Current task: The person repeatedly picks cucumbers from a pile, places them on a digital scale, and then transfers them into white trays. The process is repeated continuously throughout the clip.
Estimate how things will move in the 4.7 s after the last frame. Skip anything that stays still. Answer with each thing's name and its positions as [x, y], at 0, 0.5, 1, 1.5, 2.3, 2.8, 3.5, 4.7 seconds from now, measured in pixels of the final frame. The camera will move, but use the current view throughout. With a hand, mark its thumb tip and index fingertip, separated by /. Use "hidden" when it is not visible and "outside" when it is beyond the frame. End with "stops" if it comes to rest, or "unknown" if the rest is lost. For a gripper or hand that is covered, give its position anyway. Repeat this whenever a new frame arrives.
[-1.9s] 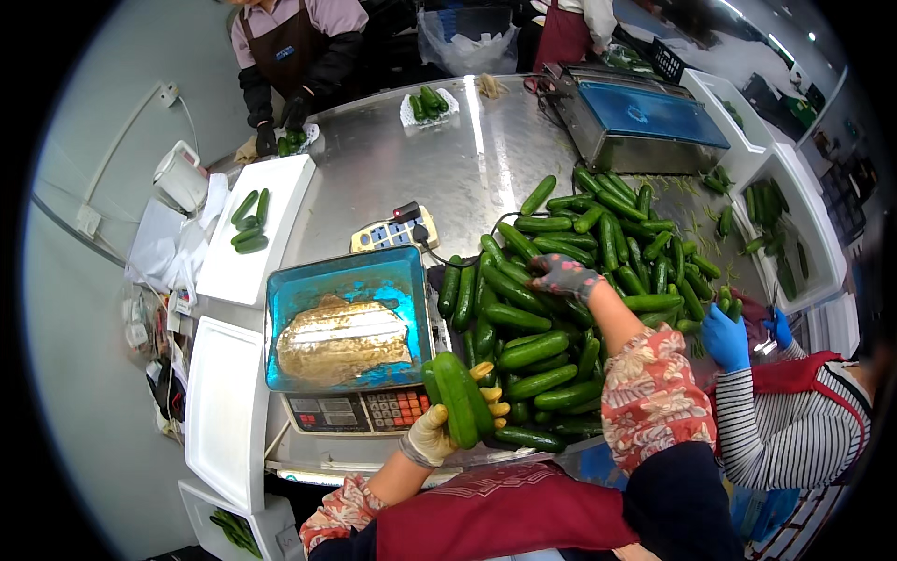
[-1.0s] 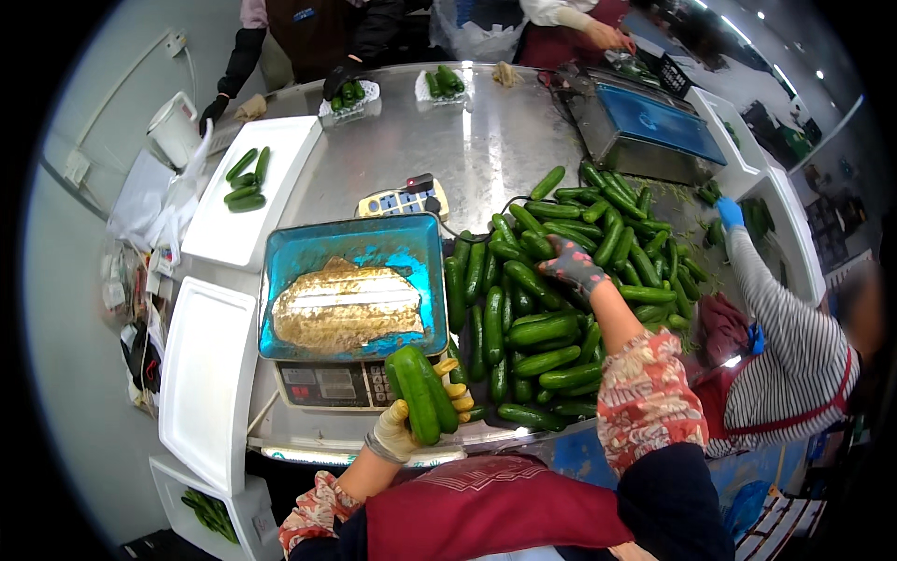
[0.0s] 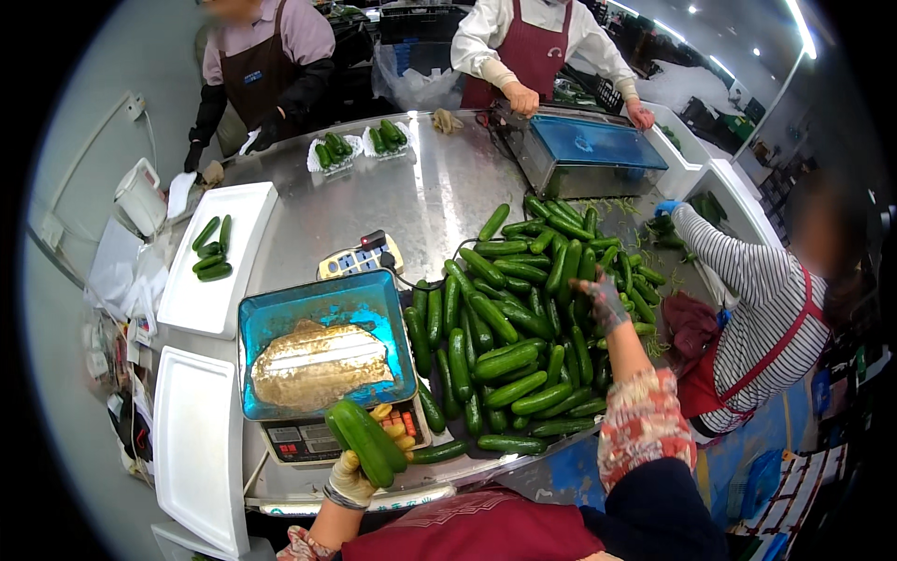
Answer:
bunch of green cucumbers: [364, 440] [327, 371] [331, 346] [315, 350] stops
green cucumber: [586, 275] [365, 368] [369, 343] [363, 346] [363, 346] [362, 335] hidden hidden
green cucumber: hidden [301, 367] [288, 347] [281, 352] stops
left hand: [348, 455]/[382, 411] [326, 373]/[328, 348] [288, 345]/[277, 331] [220, 359]/[224, 344] [268, 335]/[258, 316] [279, 347]/[279, 323] [264, 364]/[265, 342] [241, 373]/[240, 354]
right hand: [573, 286]/[573, 267] [361, 369]/[354, 341] [376, 350]/[388, 320] [451, 404]/[455, 359] [415, 402]/[416, 377] [366, 366]/[364, 327] [526, 363]/[530, 341] [497, 305]/[505, 276]

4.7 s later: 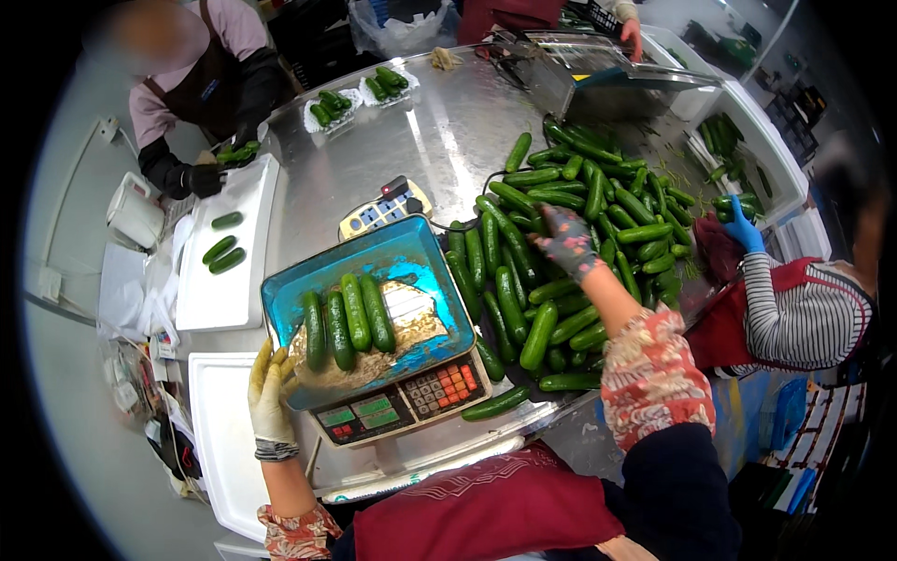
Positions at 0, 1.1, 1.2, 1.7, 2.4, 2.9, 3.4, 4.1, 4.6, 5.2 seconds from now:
green cucumber: [544, 229] [396, 305] [396, 305] [396, 305] [396, 297] [535, 240] hidden hidden hidden hidden
green cucumber: hidden hidden hidden hidden hidden hidden [513, 200] [395, 303] stops
left hand: [277, 363]/[272, 342] [411, 417]/[433, 400] [385, 421]/[407, 402] [244, 404]/[272, 379] [280, 359]/[307, 344] [309, 372]/[335, 351] [343, 402]/[365, 381] [369, 396]/[393, 376] [442, 423]/[468, 409] [431, 444]/[456, 432]
right hand: [538, 237]/[542, 205] [448, 334]/[430, 313] [471, 329]/[459, 308] [488, 326]/[480, 303] [399, 336]/[388, 301] [543, 272]/[534, 239] [512, 204]/[509, 187] [454, 285]/[441, 273] [498, 363]/[491, 347] [462, 428]/[451, 411]

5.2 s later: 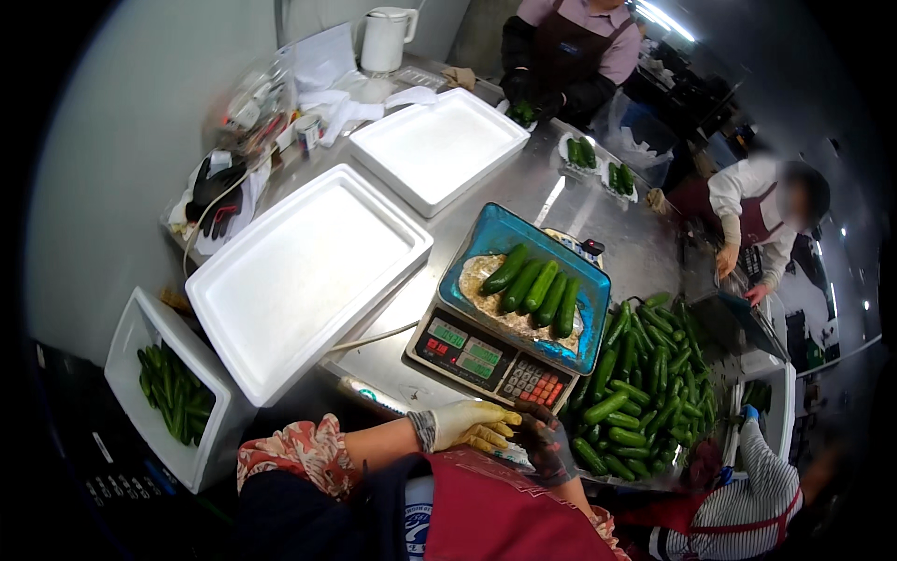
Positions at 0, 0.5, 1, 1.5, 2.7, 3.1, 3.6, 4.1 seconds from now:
green cucumber: hidden hidden [622, 466] [622, 466] [631, 456] [597, 395] [576, 316] [576, 316]
left hand: [503, 413]/[516, 421] [498, 336]/[510, 340] [485, 248]/[493, 242] [479, 254]/[486, 247] [546, 323]/[543, 313] [510, 328]/[513, 318] [476, 305]/[481, 292] [546, 272]/[550, 252]
right hand: [539, 419]/[522, 405] [512, 434]/[506, 421] [515, 440]/[506, 429] [525, 427]/[517, 415] [639, 458]/[638, 451] [603, 385]/[584, 373] [583, 351]/[586, 331] [587, 395]/[583, 386]

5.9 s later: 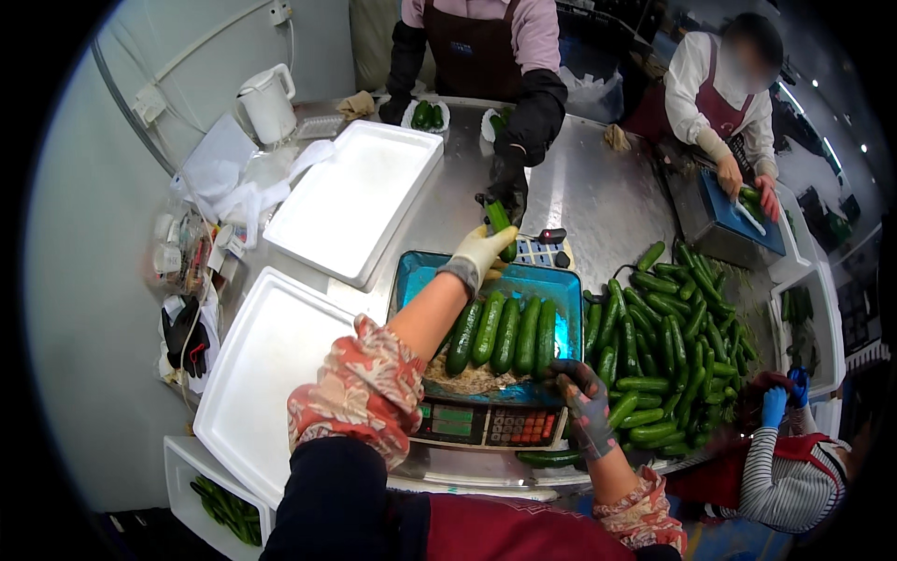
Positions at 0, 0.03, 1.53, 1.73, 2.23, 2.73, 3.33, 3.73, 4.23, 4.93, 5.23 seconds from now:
bunch of green cucumbers: [485, 332] [485, 332] [484, 333] [471, 329] [504, 350] [442, 436] [363, 504] [358, 497] [377, 483] [389, 474] [405, 467]
green cucumber: [527, 335] [527, 335] [516, 331] [506, 330] hidden hidden hidden hidden hidden hidden hidden
green cucumber: [545, 339] [545, 339] [535, 323] [524, 322] [548, 343] [495, 419] [471, 472] [442, 291] [474, 419] [446, 466] [460, 471]
green cucumber: [500, 229] [496, 228] [414, 296] [413, 298] [413, 298] [413, 298] [413, 298] [413, 295] [427, 407] [465, 453] [508, 381]
left hand: [507, 229]/[499, 234] [512, 226]/[510, 238] [444, 343]/[434, 333] [471, 328]/[465, 332] [508, 374]/[506, 335] [431, 453]/[469, 411] [338, 520]/[392, 460] [328, 526]/[390, 459] [352, 493]/[404, 452] [382, 454]/[422, 442] [393, 444]/[437, 440]
right hand: [562, 378]/[552, 364] [562, 378]/[553, 363] [532, 316]/[523, 311] [520, 323]/[507, 308] [537, 360]/[515, 336] [469, 438]/[470, 389] [434, 498]/[412, 461] [426, 308]/[436, 276] [467, 439]/[450, 395] [457, 468]/[453, 444] [520, 358]/[493, 350]

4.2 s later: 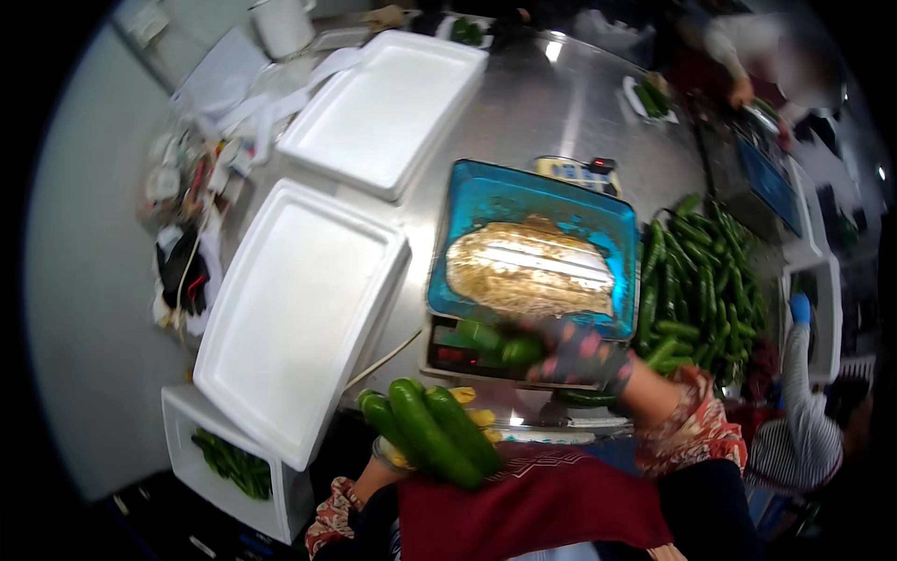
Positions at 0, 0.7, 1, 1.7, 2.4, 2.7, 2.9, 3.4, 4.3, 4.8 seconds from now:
bunch of green cucumbers: [433, 431] [442, 418] [456, 407] [441, 393] [359, 379] [363, 376] [373, 376] [400, 368] [403, 332] [413, 345]
green cucumber: [520, 352] [478, 404] [493, 409] [493, 409] [493, 409] [493, 409] [493, 409] [493, 409] hidden hidden
green cucumber: [481, 337] [509, 389] [569, 310] [568, 253] [567, 257] [567, 257] [567, 257] [577, 180] [545, 35] [545, 35]
left hand: [404, 445]/[463, 390] [433, 393]/[480, 377] [444, 380]/[490, 374] [399, 413]/[460, 344] [319, 416]/[342, 325] [322, 402]/[359, 325] [329, 406]/[376, 324] [365, 393]/[422, 326] [384, 389]/[443, 326] [394, 406]/[458, 339]
right hand: [525, 374]/[505, 323] [502, 406]/[498, 379] [589, 285]/[554, 275] [592, 267]/[596, 229] [586, 366]/[580, 348] [576, 370]/[570, 355] [592, 329]/[591, 308] [590, 182]/[573, 180] [570, 160]/[559, 146] [500, 348]/[490, 327]

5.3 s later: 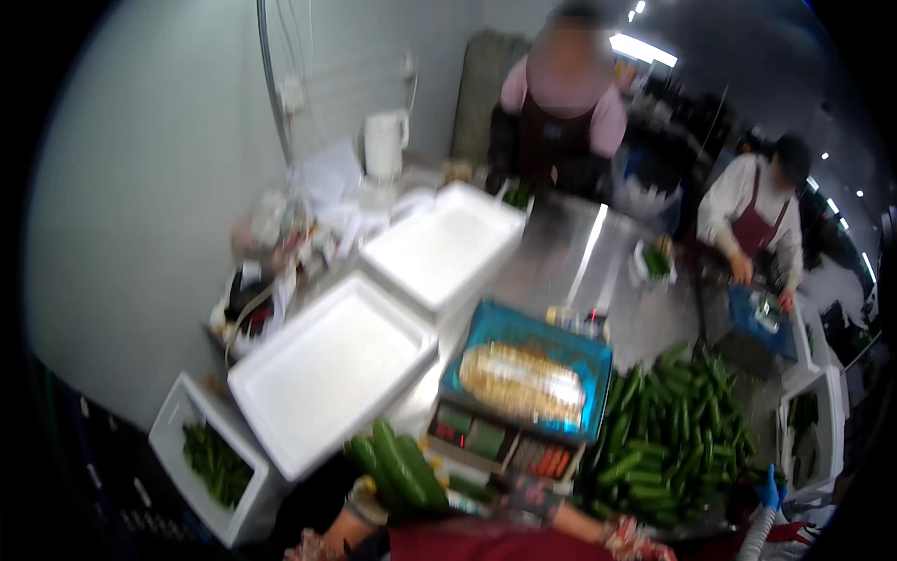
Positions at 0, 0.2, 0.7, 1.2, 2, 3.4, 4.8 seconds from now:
bunch of green cucumbers: [397, 471] [393, 501] [405, 556] [306, 559] [277, 501] [543, 377] [530, 371]
green cucumber: [474, 489] [490, 463] [484, 470] [367, 488] hidden [542, 451] [479, 485]
left hand: [370, 483]/[417, 442] [360, 516]/[403, 470] outside/[400, 516] outside/[324, 515] [259, 518]/[305, 474] [551, 390]/[551, 369] [458, 383]/[459, 355]
right hand: [490, 490]/[487, 473] [518, 472]/[498, 470] [505, 480]/[484, 462] [400, 486]/[382, 474] [346, 499]/[330, 483] [556, 398]/[554, 370] [476, 502]/[482, 488]

